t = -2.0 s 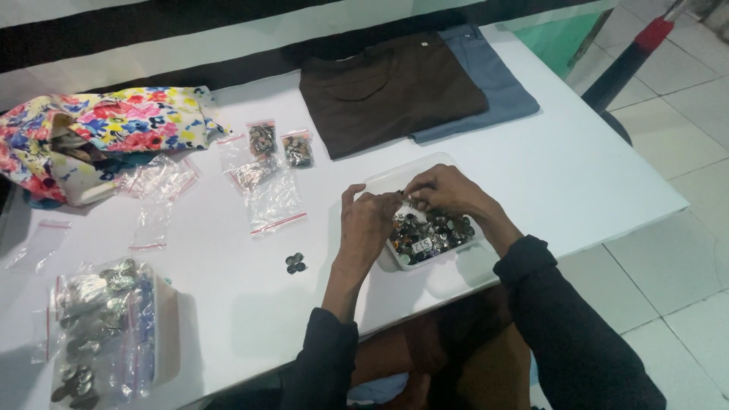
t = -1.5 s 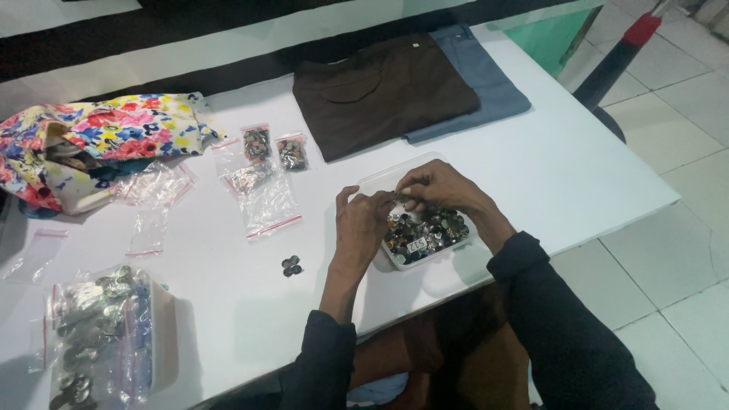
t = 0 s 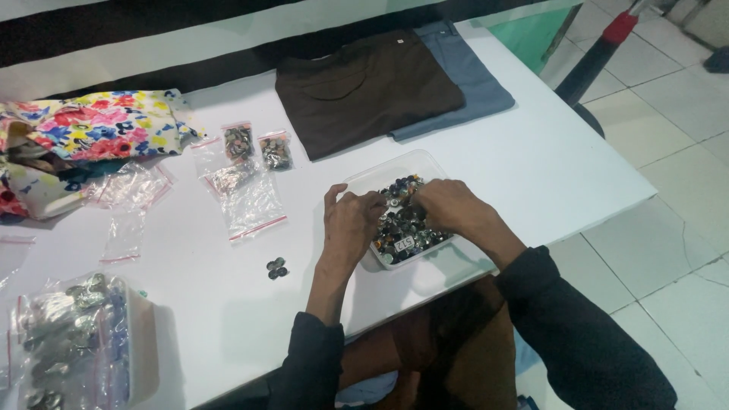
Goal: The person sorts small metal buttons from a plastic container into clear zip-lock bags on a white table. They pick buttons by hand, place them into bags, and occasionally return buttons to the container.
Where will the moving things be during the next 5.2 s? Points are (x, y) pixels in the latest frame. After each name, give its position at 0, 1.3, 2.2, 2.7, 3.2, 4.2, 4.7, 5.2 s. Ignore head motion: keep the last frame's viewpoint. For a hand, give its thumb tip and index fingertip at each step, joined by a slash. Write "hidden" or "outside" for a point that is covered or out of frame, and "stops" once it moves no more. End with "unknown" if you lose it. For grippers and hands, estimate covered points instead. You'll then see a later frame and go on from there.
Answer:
dark metal button: hidden (303, 279) (284, 281) stops
left hand: (379, 210)/(383, 204) (281, 292)/(278, 287) (267, 296)/(263, 286) (271, 297)/(262, 284) (278, 292)/(268, 281) (395, 218)/(406, 203) (401, 216)/(402, 198) (404, 219)/(409, 212)
right hand: (430, 214)/(422, 210) (304, 284)/(299, 281) (287, 287)/(283, 272) (288, 289)/(289, 273) (335, 279)/(337, 269) (431, 211)/(425, 211) (419, 194)/(404, 186) (431, 183)/(419, 175)

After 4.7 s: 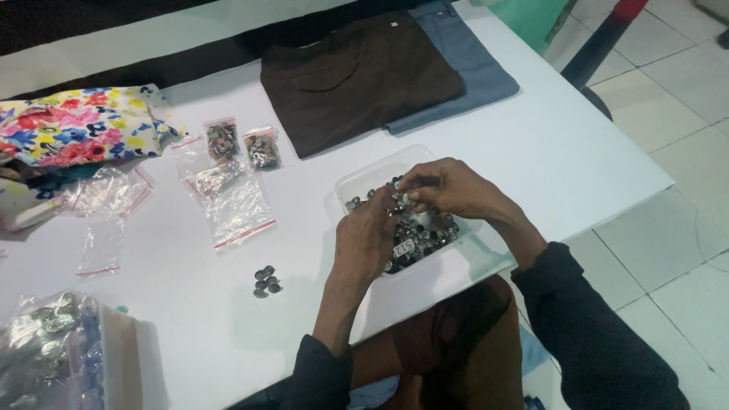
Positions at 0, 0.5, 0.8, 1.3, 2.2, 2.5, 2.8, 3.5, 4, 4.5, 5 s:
dark metal button: hidden hidden hidden hidden (405, 171) (399, 177) (387, 180) (268, 303) (267, 304) (269, 302) (263, 305)
left hand: (393, 219)/(394, 198) (397, 221)/(402, 213) (395, 223)/(403, 216) (388, 218)/(396, 208) (392, 220)/(401, 210) (398, 218)/(406, 206) (393, 214)/(405, 207) (263, 312)/(257, 305) (258, 315)/(250, 305) (254, 318)/(244, 302) (227, 330)/(207, 310)
right hand: (411, 195)/(396, 186) (426, 182)/(413, 173) (405, 199)/(395, 197) (402, 183)/(392, 174) (408, 167)/(401, 171) (404, 176)/(397, 170) (390, 180)/(388, 172) (275, 304)/(275, 297) (269, 305)/(274, 285) (276, 306)/(274, 281) (275, 294)/(283, 264)

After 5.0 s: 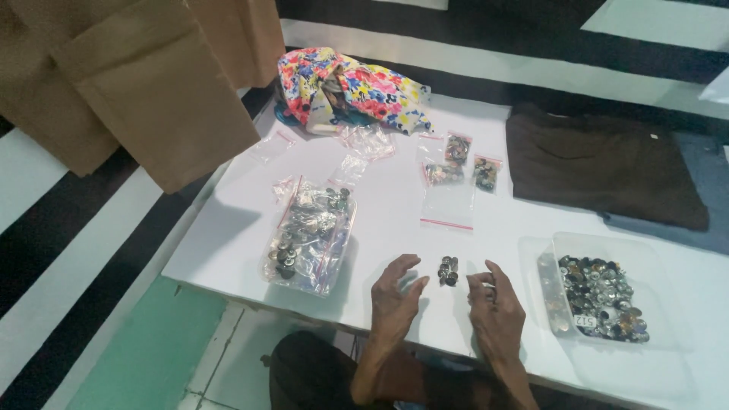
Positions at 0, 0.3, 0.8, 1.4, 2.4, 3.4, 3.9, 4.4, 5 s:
small clear zip-lock bag: (350, 170) (350, 170) (350, 170) (352, 175) (365, 184) (472, 267) (508, 266) (492, 281) (486, 290)
left hand: (424, 280)/(418, 257) (401, 243)/(402, 229) (395, 209)/(375, 193) (398, 220)/(382, 203) (398, 224)/(387, 201) (451, 258)/(452, 252) (506, 293)/(503, 283) (489, 290)/(492, 280) (482, 289)/(482, 278)
right hand: (471, 280)/(483, 262) (419, 239)/(421, 227) (360, 198)/(363, 174) (355, 200)/(347, 175) (371, 183)/(372, 188) (494, 271)/(486, 269) (503, 294)/(497, 279) (495, 314)/(490, 284) (521, 305)/(500, 295)

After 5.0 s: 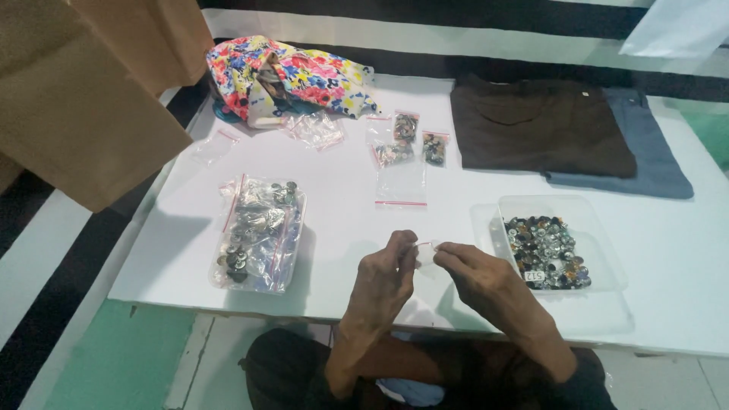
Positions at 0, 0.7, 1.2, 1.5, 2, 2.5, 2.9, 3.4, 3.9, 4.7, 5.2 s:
small clear zip-lock bag: (425, 254) (424, 269) (412, 266) (387, 259) (369, 260) (380, 257) (387, 259) (384, 260) stops
left hand: (418, 253)/(417, 243) (422, 281)/(416, 282) (399, 272)/(391, 280) (384, 272)/(382, 260) (359, 264)/(365, 259) (371, 259)/(375, 257) stops
right hand: (458, 263)/(437, 257) (449, 289)/(430, 272) (427, 277)/(417, 254) (422, 262)/(417, 239) (410, 259)/(407, 248) (420, 256)/(417, 248) (400, 250)/(397, 239) (393, 240)/(381, 231) (416, 246)/(411, 235) (409, 242)/(404, 227) (397, 247)/(387, 239)

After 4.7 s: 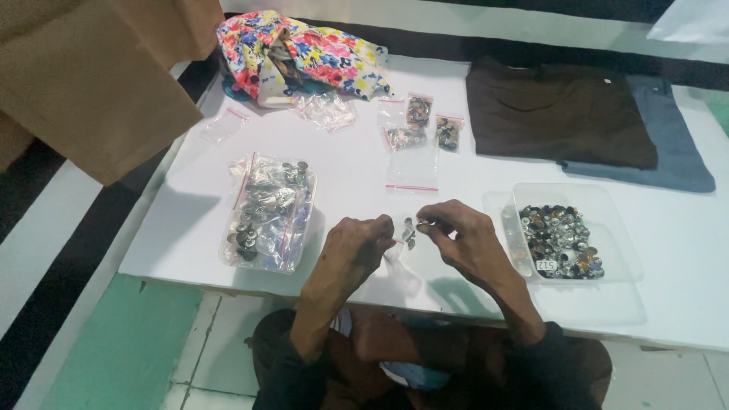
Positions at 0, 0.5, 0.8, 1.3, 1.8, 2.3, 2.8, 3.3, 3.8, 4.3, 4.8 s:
small clear zip-lock bag: (394, 245) (393, 244) (389, 246) (392, 245) (397, 245) (386, 246) (385, 245) (388, 247) (402, 252) (406, 253) (382, 233)
left hand: (388, 240)/(390, 241) (388, 242)/(390, 238) (382, 242)/(384, 241) (387, 239)/(387, 240) (393, 240)/(396, 240) (379, 240)/(381, 238) (378, 237)/(380, 239) (383, 237)/(383, 238) (398, 243)/(391, 235) (400, 240)/(401, 238) (361, 221)/(360, 223)
right hand: (423, 227)/(418, 211) (410, 231)/(400, 223) (420, 241)/(407, 229) (430, 225)/(419, 221) (404, 234)/(391, 221) (419, 234)/(418, 221) (420, 226)/(418, 216) (395, 226)/(384, 203) (407, 247)/(391, 214) (411, 238)/(404, 235) (390, 251)/(386, 225)

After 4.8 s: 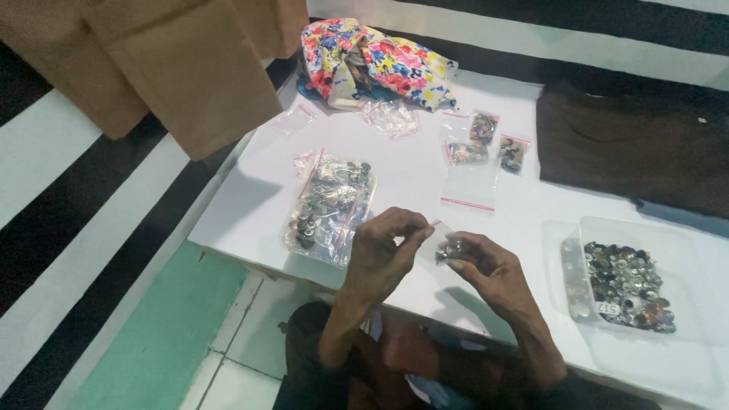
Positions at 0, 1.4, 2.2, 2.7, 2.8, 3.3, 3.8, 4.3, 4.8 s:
small clear zip-lock bag: (445, 245) (317, 228) hidden hidden hidden hidden hidden hidden hidden
left hand: (430, 229)/(428, 231) (299, 213)/(293, 193) (287, 209)/(285, 201) (513, 288)/(514, 278) (576, 295)/(583, 288) (615, 278)/(630, 263) (625, 271)/(632, 275) (619, 257)/(644, 245) (609, 266)/(635, 250)
right hand: (449, 264)/(447, 237) (340, 251)/(338, 225) (349, 253)/(354, 220) (558, 256)/(564, 234) (623, 253)/(622, 235) (661, 278)/(652, 265) (668, 283)/(649, 272) (673, 266)/(662, 255) (657, 276)/(646, 272)

